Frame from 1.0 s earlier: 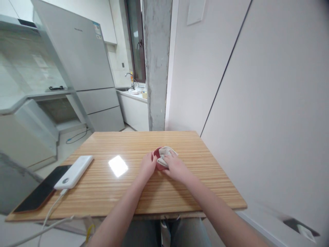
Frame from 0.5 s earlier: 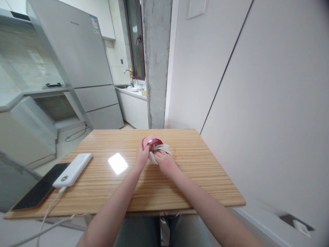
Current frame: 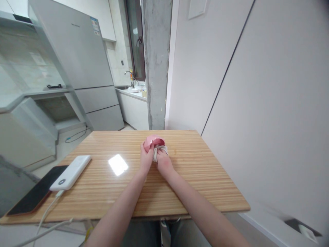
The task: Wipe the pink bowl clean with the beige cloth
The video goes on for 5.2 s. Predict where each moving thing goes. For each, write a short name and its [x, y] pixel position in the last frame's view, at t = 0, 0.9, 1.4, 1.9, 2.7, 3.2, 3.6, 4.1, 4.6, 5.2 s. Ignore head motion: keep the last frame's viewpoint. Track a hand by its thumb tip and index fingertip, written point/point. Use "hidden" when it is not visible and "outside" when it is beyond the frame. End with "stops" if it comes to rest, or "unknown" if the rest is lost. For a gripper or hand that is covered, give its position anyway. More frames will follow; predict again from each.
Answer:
beige cloth: [159, 152] [159, 158] [157, 156] [161, 156] [159, 159] [159, 159] [163, 153] [158, 158] [160, 157] [161, 156]
left hand: [151, 144]/[147, 141] [156, 150]/[146, 139] [152, 148]/[146, 140] [156, 151]/[149, 139] [155, 151]/[148, 140] [153, 151]/[147, 140] [150, 150]/[146, 141] [154, 150]/[146, 139] [155, 150]/[147, 139] [157, 151]/[146, 140]
right hand: [155, 156]/[150, 153] [156, 161]/[151, 156] [155, 159]/[153, 156] [158, 158]/[155, 155] [157, 160]/[154, 156] [157, 158]/[153, 154] [159, 157]/[156, 153] [156, 160]/[152, 157] [157, 159]/[154, 156] [158, 158]/[156, 156]

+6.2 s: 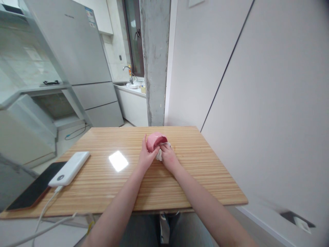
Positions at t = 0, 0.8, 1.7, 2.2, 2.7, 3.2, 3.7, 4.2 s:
beige cloth: [161, 152] [158, 154] [160, 150] [161, 149] [168, 143] [164, 145] [161, 146] [159, 145]
left hand: [158, 147]/[145, 135] [155, 145]/[144, 136] [148, 143]/[144, 139] [146, 141]/[142, 140] [154, 143]/[157, 141] [148, 140]/[153, 141] unknown
right hand: [158, 153]/[155, 151] [155, 154]/[154, 154] [159, 153]/[156, 148] [161, 152]/[156, 142] [167, 146]/[166, 137] [163, 151]/[159, 143] [160, 153]/[155, 146] [158, 153]/[157, 143]

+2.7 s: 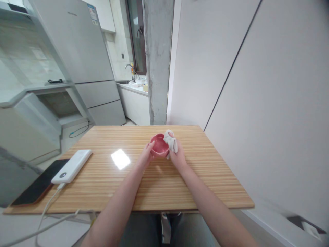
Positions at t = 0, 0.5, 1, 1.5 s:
pink bowl: [159, 145] [158, 142] [156, 140] [154, 137]
beige cloth: [171, 142] [167, 144] [163, 145] [161, 145]
left hand: [156, 142]/[159, 140] [149, 139]/[155, 140] unknown
right hand: [169, 146]/[168, 136] [165, 150]/[161, 142] [162, 153]/[157, 145] [160, 153]/[159, 142]

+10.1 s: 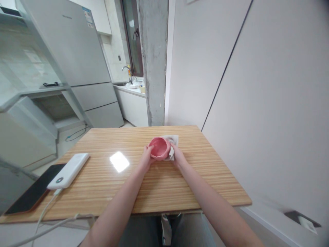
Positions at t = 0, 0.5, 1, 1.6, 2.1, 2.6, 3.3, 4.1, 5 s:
pink bowl: [159, 149] [155, 146] [177, 144] [199, 141] stops
beige cloth: [171, 146] [166, 152] [160, 163] [161, 160] [160, 159] [159, 156] [157, 151] [156, 152] [148, 151]
right hand: [168, 142]/[165, 142] [164, 143]/[162, 144] [164, 145]/[165, 139] [206, 138]/[204, 135] [210, 140]/[208, 140] [197, 138]/[198, 132] [175, 151]/[176, 145] [178, 150]/[175, 146] [165, 157]/[165, 148]

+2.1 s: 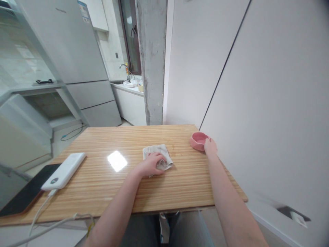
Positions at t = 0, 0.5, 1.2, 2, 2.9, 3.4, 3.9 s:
beige cloth: [158, 158] [158, 155] [155, 150] [154, 151] [146, 150] [152, 153] [151, 153]
left hand: [163, 172]/[165, 164] [153, 147]/[154, 147] [136, 148]/[133, 142] [132, 151]/[135, 147] [126, 145]/[124, 138] [159, 162]/[166, 156] [142, 145]/[146, 141]
right hand: [207, 139]/[205, 139] [195, 137]/[196, 132] [173, 150]/[175, 144] [176, 149]/[173, 145] [163, 156]/[164, 147] [164, 158]/[162, 149] [154, 152]/[153, 146]

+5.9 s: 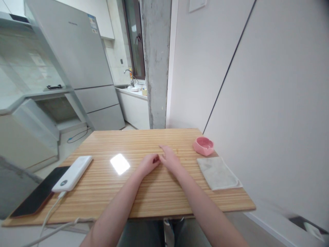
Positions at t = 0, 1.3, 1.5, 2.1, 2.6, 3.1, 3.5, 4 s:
pink bowl: [204, 146] [131, 147] [112, 150] [112, 152] stops
beige cloth: [218, 173] [218, 173] [218, 173] [218, 173] [185, 175] [110, 183] [102, 186] [99, 185]
left hand: [159, 161]/[160, 163] [136, 155]/[133, 157] [120, 155]/[116, 159] [119, 158]/[116, 160] [158, 171]/[156, 161] [98, 176]/[104, 168] [99, 172]/[101, 164] [165, 162]/[167, 159]
right hand: [163, 154]/[159, 145] [165, 165]/[160, 157] [165, 166]/[159, 158] [179, 160]/[175, 152] [171, 172]/[168, 166] [172, 167]/[168, 161] [170, 164]/[165, 161] [167, 159]/[161, 154]

